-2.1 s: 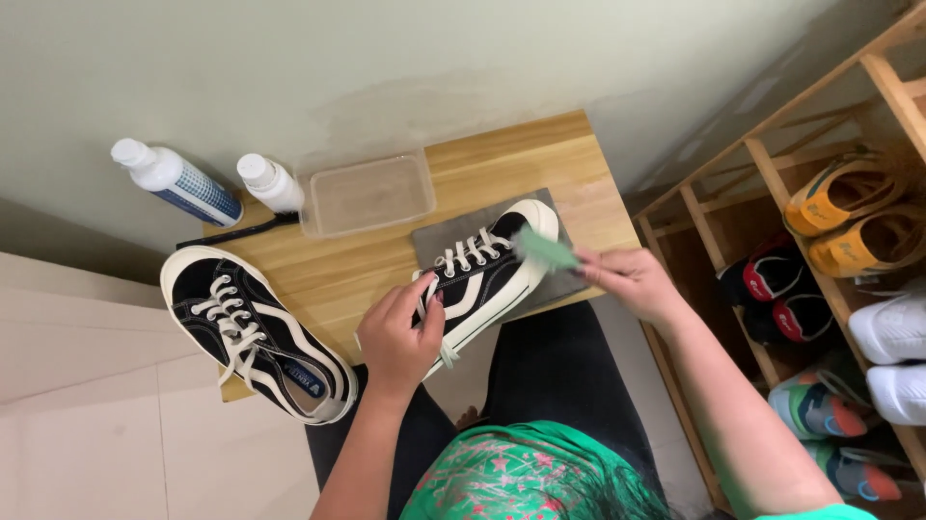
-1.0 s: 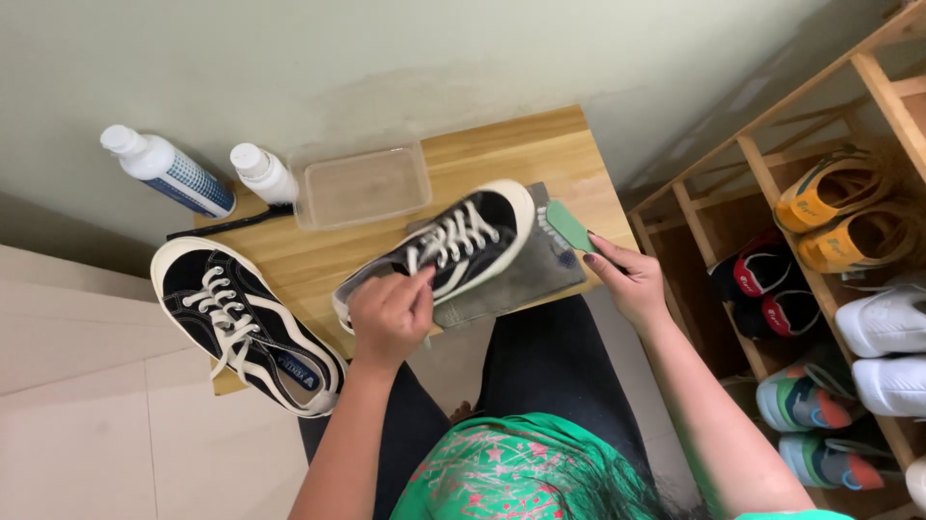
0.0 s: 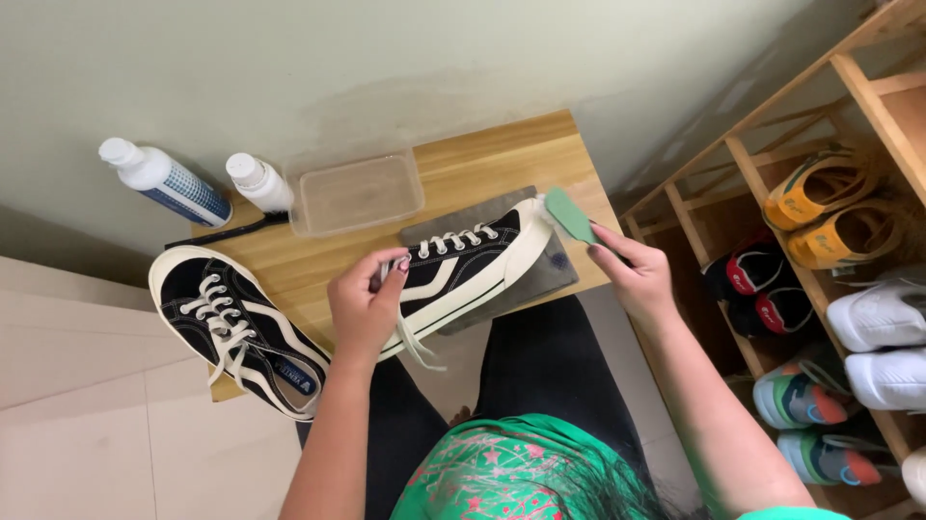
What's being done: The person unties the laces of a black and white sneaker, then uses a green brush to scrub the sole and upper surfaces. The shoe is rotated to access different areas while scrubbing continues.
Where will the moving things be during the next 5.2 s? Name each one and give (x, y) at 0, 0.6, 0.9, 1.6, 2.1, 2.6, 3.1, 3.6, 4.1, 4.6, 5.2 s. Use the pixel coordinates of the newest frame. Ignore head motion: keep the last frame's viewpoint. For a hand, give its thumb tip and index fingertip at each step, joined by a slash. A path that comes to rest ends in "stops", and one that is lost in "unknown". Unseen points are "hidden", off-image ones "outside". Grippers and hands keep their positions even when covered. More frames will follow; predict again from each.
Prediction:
black and white sneaker: (451, 274) (444, 265) (440, 263) (446, 265) (448, 272) (444, 276) (438, 272) (438, 272) (438, 276) (430, 280) (430, 276)
green scrub brush: (582, 228) (551, 244) (565, 227) (536, 255) (531, 257) (542, 252) (537, 259) (491, 299) (517, 282) (408, 183) (394, 203)
left hand: (402, 275)/(407, 254) (401, 257)/(411, 238) (399, 255)/(410, 235) (402, 259)/(411, 240) (406, 267)/(414, 245) (404, 272)/(412, 253) (404, 282)/(409, 260) (398, 273)/(401, 252) (402, 277)/(407, 257) (399, 277)/(404, 258) (406, 278)/(413, 263)
right hand: (588, 250)/(594, 226) (562, 267)/(564, 249) (564, 255)/(564, 241) (543, 278)/(541, 268) (542, 283)/(543, 267) (556, 277)/(555, 262) (554, 285)/(552, 265) (515, 318)/(506, 300) (535, 306)/(534, 298) (426, 185)/(424, 185) (409, 198)/(409, 199)

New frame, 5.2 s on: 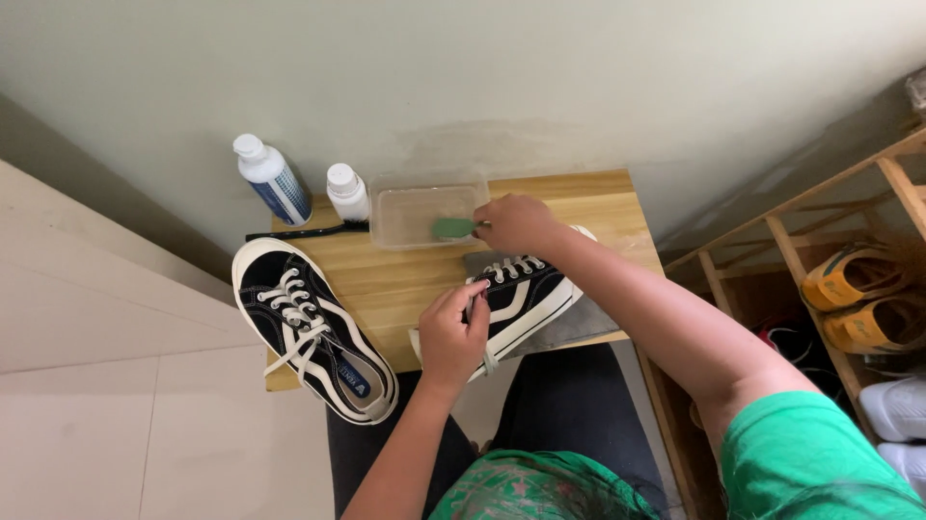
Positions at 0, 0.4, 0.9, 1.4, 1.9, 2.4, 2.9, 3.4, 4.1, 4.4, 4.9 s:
black and white sneaker: (505, 298) (507, 297) (509, 292) (507, 296) (512, 296) (513, 295) (512, 293) (512, 293) (519, 293) (524, 289) (514, 284)
green scrub brush: (464, 227) (490, 206) (640, 276) (603, 300) (591, 299) (594, 296) (609, 275) (593, 295) (591, 297) (587, 304) (589, 289)
left hand: (481, 296)/(491, 283) (480, 296)/(490, 279) (476, 290)/(486, 275) (475, 290)/(483, 274) (481, 292)/(491, 276) (481, 291)/(491, 275) (479, 288)/(487, 272) (477, 290)/(485, 273) (493, 295)/(502, 277) (496, 291)/(505, 272) (480, 282)/(487, 260)
right hand: (481, 225)/(477, 226) (510, 211)/(501, 207) (649, 298)/(653, 276) (620, 320)/(617, 308) (607, 319)/(603, 303) (612, 317)/(610, 313) (621, 298)/(619, 286) (606, 323)/(605, 302) (601, 326)/(602, 308) (602, 327)/(598, 311) (594, 317)/(594, 297)

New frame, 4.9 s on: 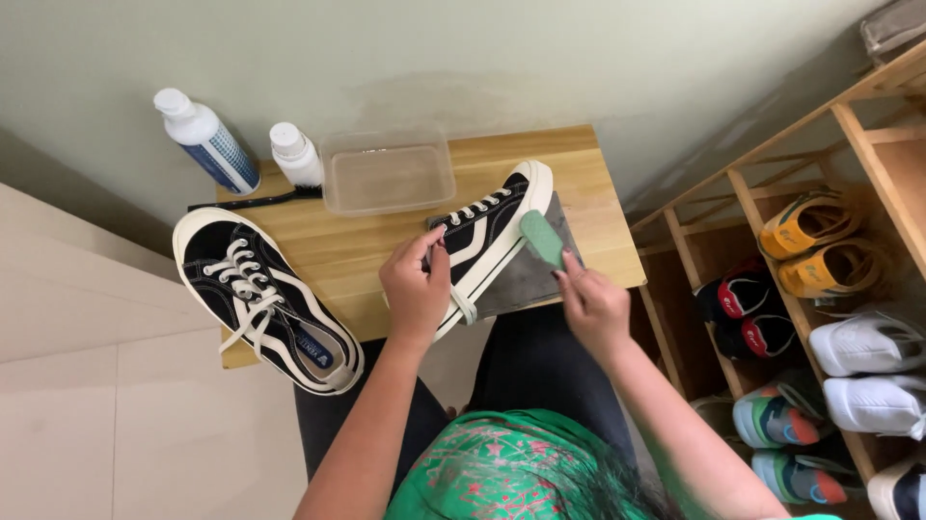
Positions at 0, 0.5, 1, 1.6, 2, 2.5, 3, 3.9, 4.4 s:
green scrub brush: (553, 250) (553, 248) (542, 260) (553, 251) (535, 273) (545, 258) (546, 254) (571, 214) (553, 241)
right hand: (559, 277)/(558, 257) (561, 273)/(562, 252) (557, 284)/(554, 265) (561, 281)/(560, 262) (553, 299)/(551, 285) (557, 283)/(558, 264) (562, 281)/(561, 261) (581, 239)/(582, 220) (564, 266)/(565, 248)

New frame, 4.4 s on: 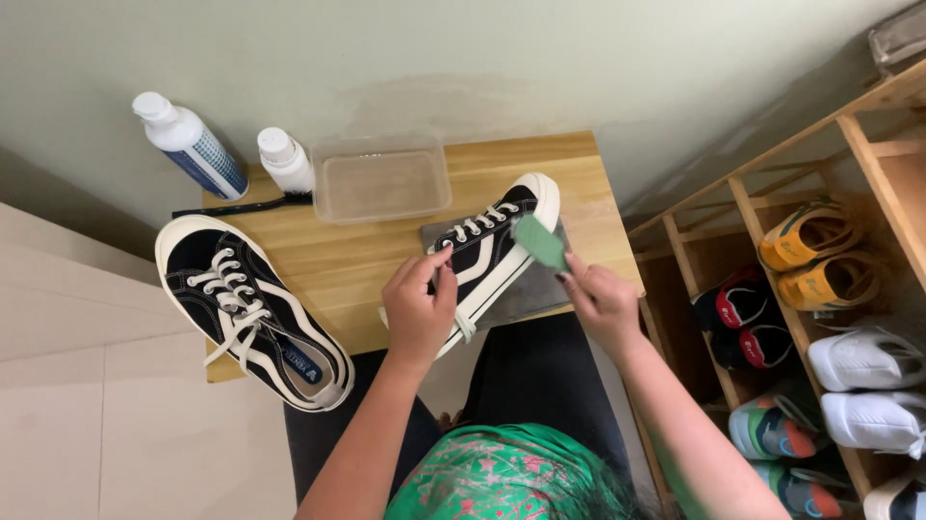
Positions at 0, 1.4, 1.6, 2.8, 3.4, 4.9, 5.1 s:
green scrub brush: (551, 253) (552, 275) (556, 265) (606, 237) (580, 261) (603, 241) (585, 261)
right hand: (562, 279)/(563, 261) (562, 301)/(560, 293) (563, 295)/(564, 278) (615, 263)/(620, 243) (592, 284)/(594, 266) (611, 268)/(614, 250) (592, 285)/(594, 265)

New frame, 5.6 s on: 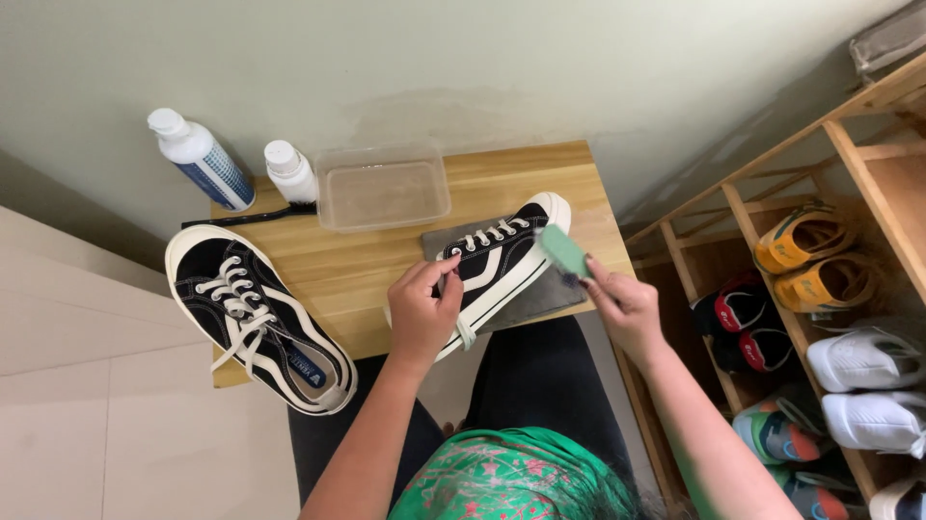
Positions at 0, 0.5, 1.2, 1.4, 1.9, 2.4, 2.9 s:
green scrub brush: (574, 261) (574, 262) (589, 254) (579, 270) (588, 277) (595, 272) (593, 299)
right hand: (579, 283)/(580, 264) (582, 284)/(584, 266) (594, 280)/(599, 261) (589, 290)/(590, 272) (602, 300)/(599, 281) (618, 282)/(607, 269) (616, 310)/(603, 292)

